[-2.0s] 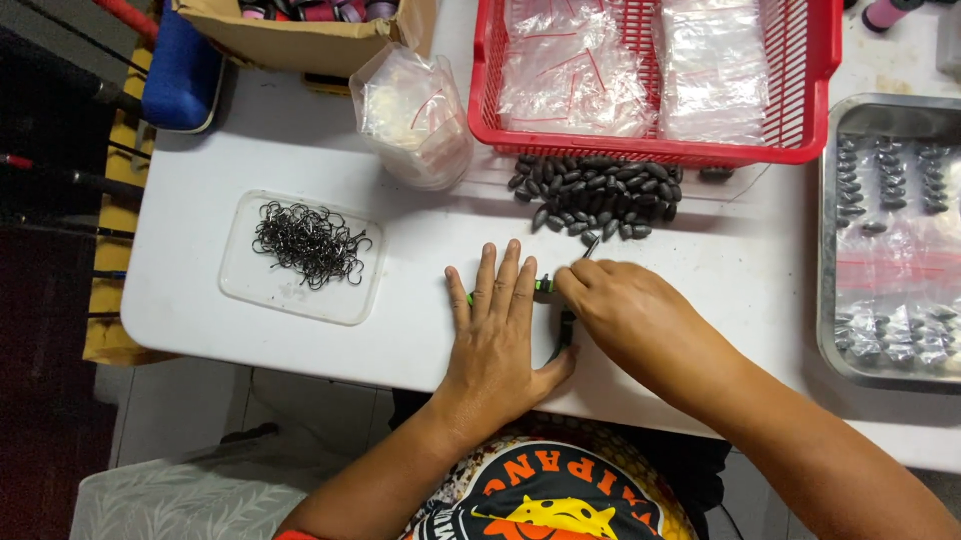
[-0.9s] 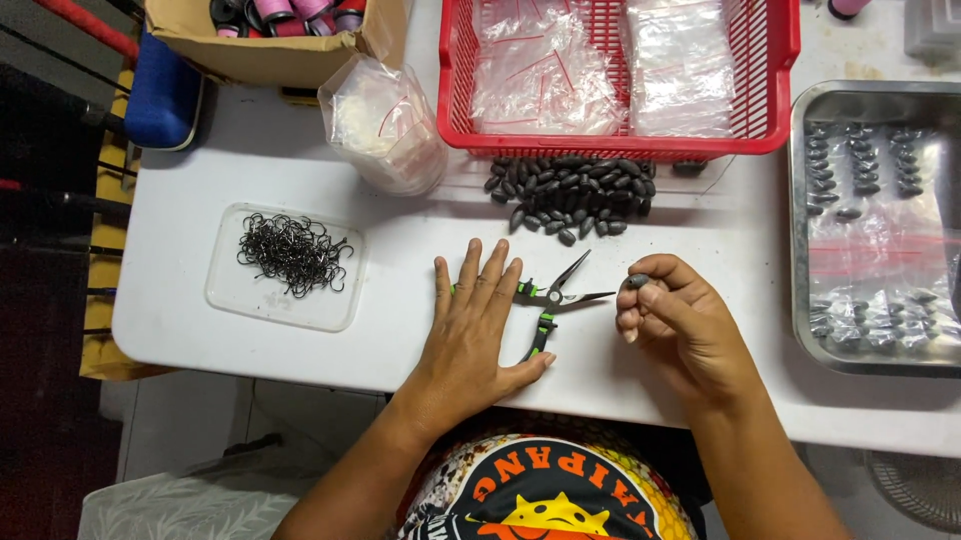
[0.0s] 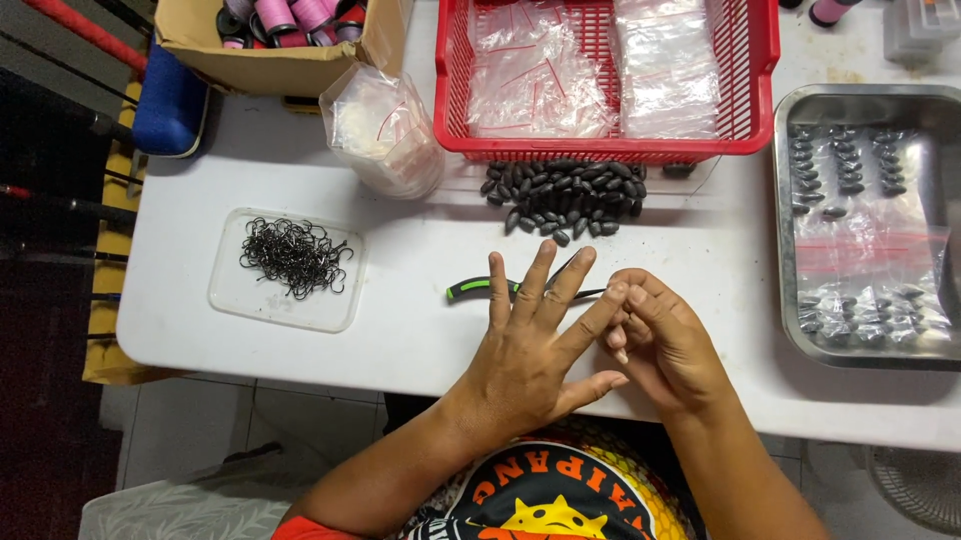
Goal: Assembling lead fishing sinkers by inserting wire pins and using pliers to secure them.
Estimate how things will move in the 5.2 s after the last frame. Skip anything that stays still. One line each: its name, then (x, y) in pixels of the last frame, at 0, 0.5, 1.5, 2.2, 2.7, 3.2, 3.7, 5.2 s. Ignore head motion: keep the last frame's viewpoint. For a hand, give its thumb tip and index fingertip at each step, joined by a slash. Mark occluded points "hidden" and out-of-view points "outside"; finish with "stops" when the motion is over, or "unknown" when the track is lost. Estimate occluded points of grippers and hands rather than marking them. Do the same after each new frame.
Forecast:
gray oval lead sinker: (629, 293) (593, 302) hidden hidden hidden hidden hidden hidden
left hand: (628, 381)/(623, 289) (566, 352)/(532, 264) (546, 349)/(499, 265) stops
right hand: (628, 290)/(613, 291) (589, 314)/(582, 299) (567, 314)/(555, 318) (562, 317)/(554, 310) (558, 308)/(551, 306) (571, 310)/(554, 306) (562, 308)/(548, 301) (563, 307)/(549, 304)

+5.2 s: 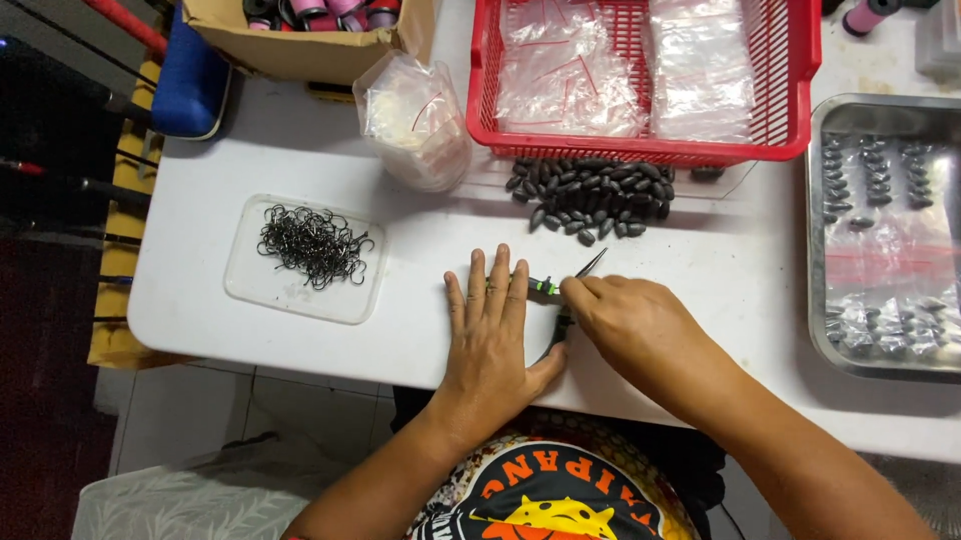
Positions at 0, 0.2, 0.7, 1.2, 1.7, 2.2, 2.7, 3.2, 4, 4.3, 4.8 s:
left hand: (566, 349)/(523, 262) (566, 349)/(523, 262) (566, 351)/(523, 262) (575, 343)/(543, 267) (603, 358)/(600, 298) (607, 365)/(608, 311) (574, 345)/(539, 272) stops
right hand: (588, 307)/(574, 304) (596, 308)/(581, 312) (591, 317)/(579, 315) (605, 302)/(597, 290) (608, 301)/(595, 294) (618, 300)/(600, 292) (592, 304)/(589, 297) (588, 309)/(574, 304) (588, 304)/(579, 292) stops

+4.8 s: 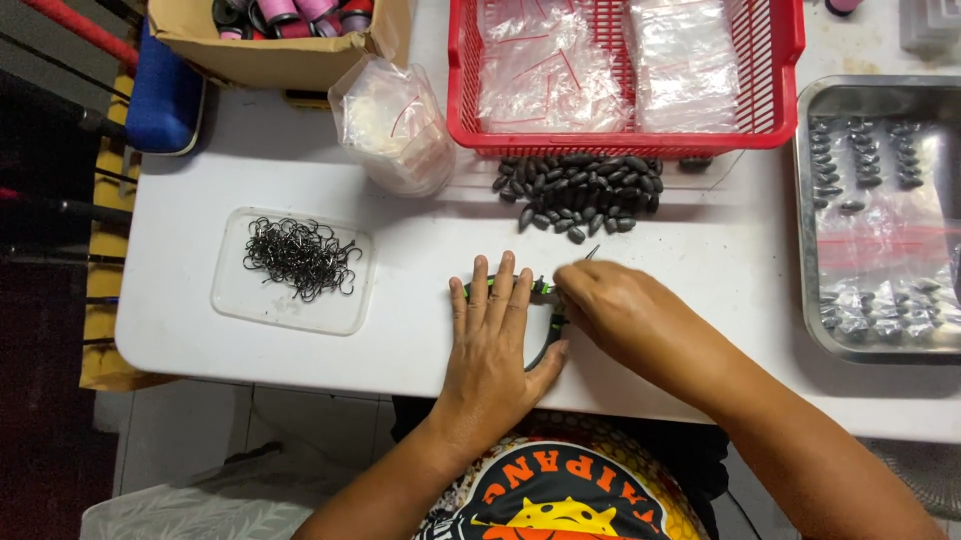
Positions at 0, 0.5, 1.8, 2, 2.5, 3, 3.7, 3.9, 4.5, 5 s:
gray oval lead sinker: hidden hidden (693, 261) (691, 261) (697, 260) (721, 258) (716, 260) (714, 259) (719, 264) (715, 271)
green and black needle-nose pliers: (550, 294) (554, 291) (581, 280) (580, 278) (581, 277) (589, 275) stops
left hand: (566, 345)/(528, 271) (565, 342)/(530, 266) (583, 328)/(530, 249) (583, 324)/(530, 246) (583, 324)/(538, 248) (535, 330)/(502, 270) (564, 311)/(568, 281) (592, 319)/(569, 254) (596, 315)/(566, 246) (671, 338)/(685, 266)
right hand: (576, 307)/(560, 293) (583, 303)/(568, 289) (696, 268)/(691, 257) (697, 268)/(690, 259) (704, 265)/(693, 259) (726, 266)/(721, 259) (722, 269)/(716, 262) (720, 266)/(711, 259) (725, 263)/(708, 255) (726, 274)/(702, 268)

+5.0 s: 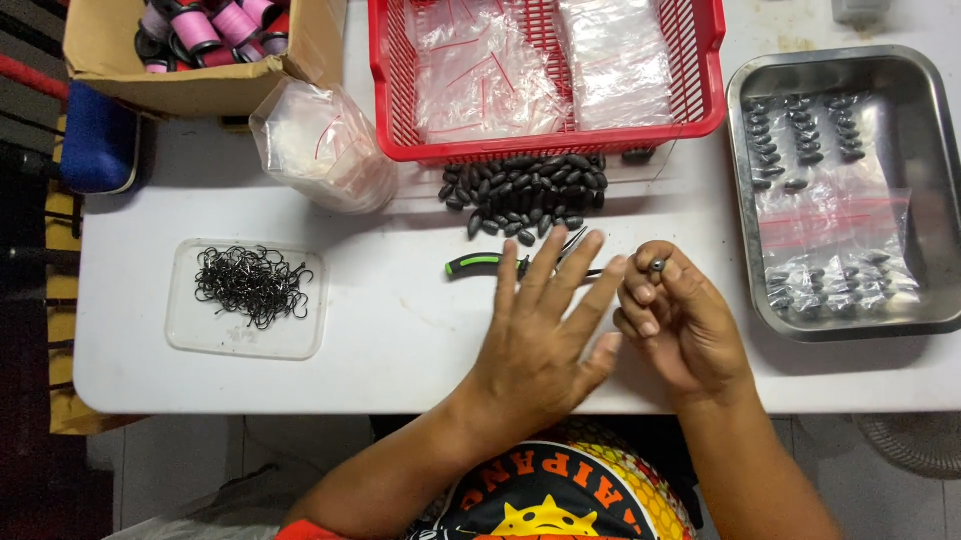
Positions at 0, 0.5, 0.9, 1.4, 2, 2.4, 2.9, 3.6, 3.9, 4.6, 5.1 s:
gray oval lead sinker: (656, 266) (634, 258) hidden hidden hidden hidden (593, 236) (577, 242) (589, 238) hidden hidden
left hand: (618, 337)/(623, 264) (622, 334)/(628, 262) (553, 316)/(514, 246) (548, 321)/(513, 246) (546, 323)/(513, 247) (548, 315)/(518, 248) (580, 287)/(581, 236) (577, 292)/(580, 234) (573, 295)/(578, 244) (551, 319)/(530, 262) (549, 319)/(529, 263)
right hand: (666, 269)/(644, 263) (642, 261)/(624, 256) (567, 274)/(562, 272) (576, 273)/(559, 278) (569, 278)/(554, 280) (578, 260)/(566, 242) (583, 248)/(578, 226) (566, 254)/(566, 239) (585, 252)/(580, 229) (558, 288)/(555, 276) (570, 277)/(561, 280)

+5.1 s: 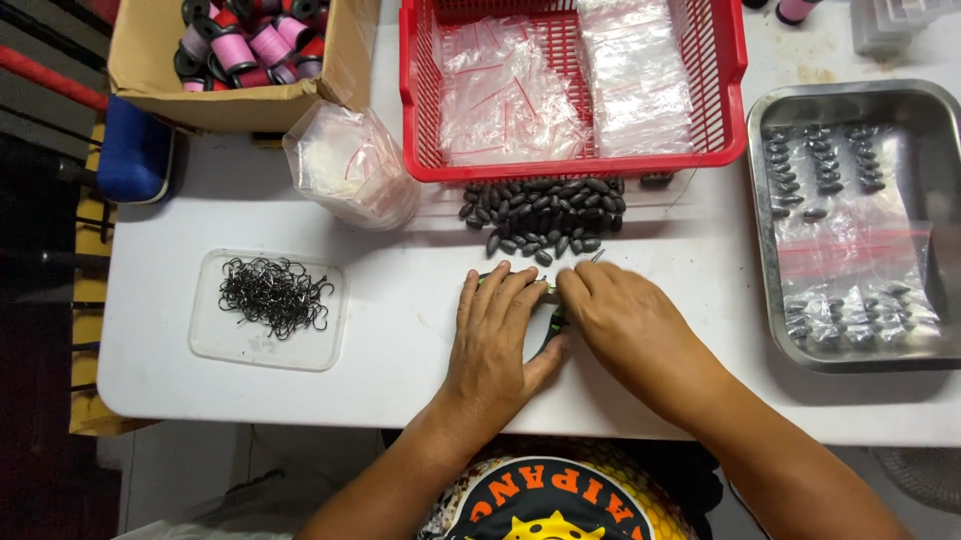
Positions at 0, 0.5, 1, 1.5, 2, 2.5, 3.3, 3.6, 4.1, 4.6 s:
gray oval lead sinker: hidden hidden hidden hidden hidden (650, 277) (663, 282) (664, 288) (646, 311) (637, 310)
left hand: (563, 339)/(545, 283) (562, 339)/(543, 283) (562, 340)/(543, 282) (565, 338)/(543, 282) (565, 336)/(544, 284) (565, 338)/(544, 284) (564, 339)/(570, 296) (570, 340)/(571, 301) (655, 381)/(657, 303) (640, 386)/(637, 318)
right hand: (585, 298)/(576, 301) (572, 297)/(573, 301) (569, 306)/(568, 302) (573, 305)/(571, 295) (604, 320)/(602, 304) (650, 289)/(649, 274) (665, 292)/(668, 276) (671, 296)/(662, 280) (646, 310)/(626, 303) (647, 317)/(629, 304)

